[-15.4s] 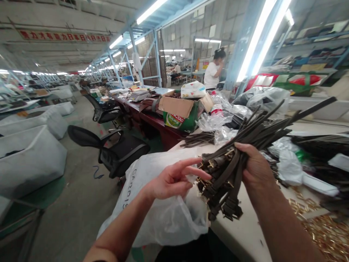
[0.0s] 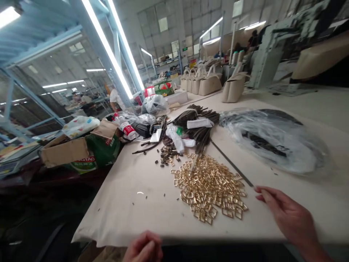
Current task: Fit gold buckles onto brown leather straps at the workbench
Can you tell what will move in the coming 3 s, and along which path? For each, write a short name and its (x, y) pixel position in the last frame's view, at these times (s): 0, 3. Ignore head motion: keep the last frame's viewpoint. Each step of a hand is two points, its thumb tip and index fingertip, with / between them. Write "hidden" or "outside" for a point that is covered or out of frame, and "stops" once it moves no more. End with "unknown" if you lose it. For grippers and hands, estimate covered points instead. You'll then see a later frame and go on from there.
left hand: (160, 227)/(164, 232) (151, 234)/(150, 211)

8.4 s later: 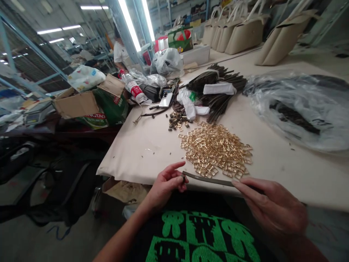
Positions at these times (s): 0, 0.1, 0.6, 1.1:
plain brown leather strap: (229, 183) (228, 186) (231, 191) (238, 194)
small dark keeper loop: (184, 179) (185, 182) (186, 189) (197, 189)
left hand: (184, 178)/(185, 163) (184, 180)/(187, 170) (186, 194)/(189, 187) (197, 193)/(199, 183)
right hand: (245, 189)/(234, 184) (244, 190)/(232, 186) (239, 190)/(235, 189) (208, 185)/(201, 180)

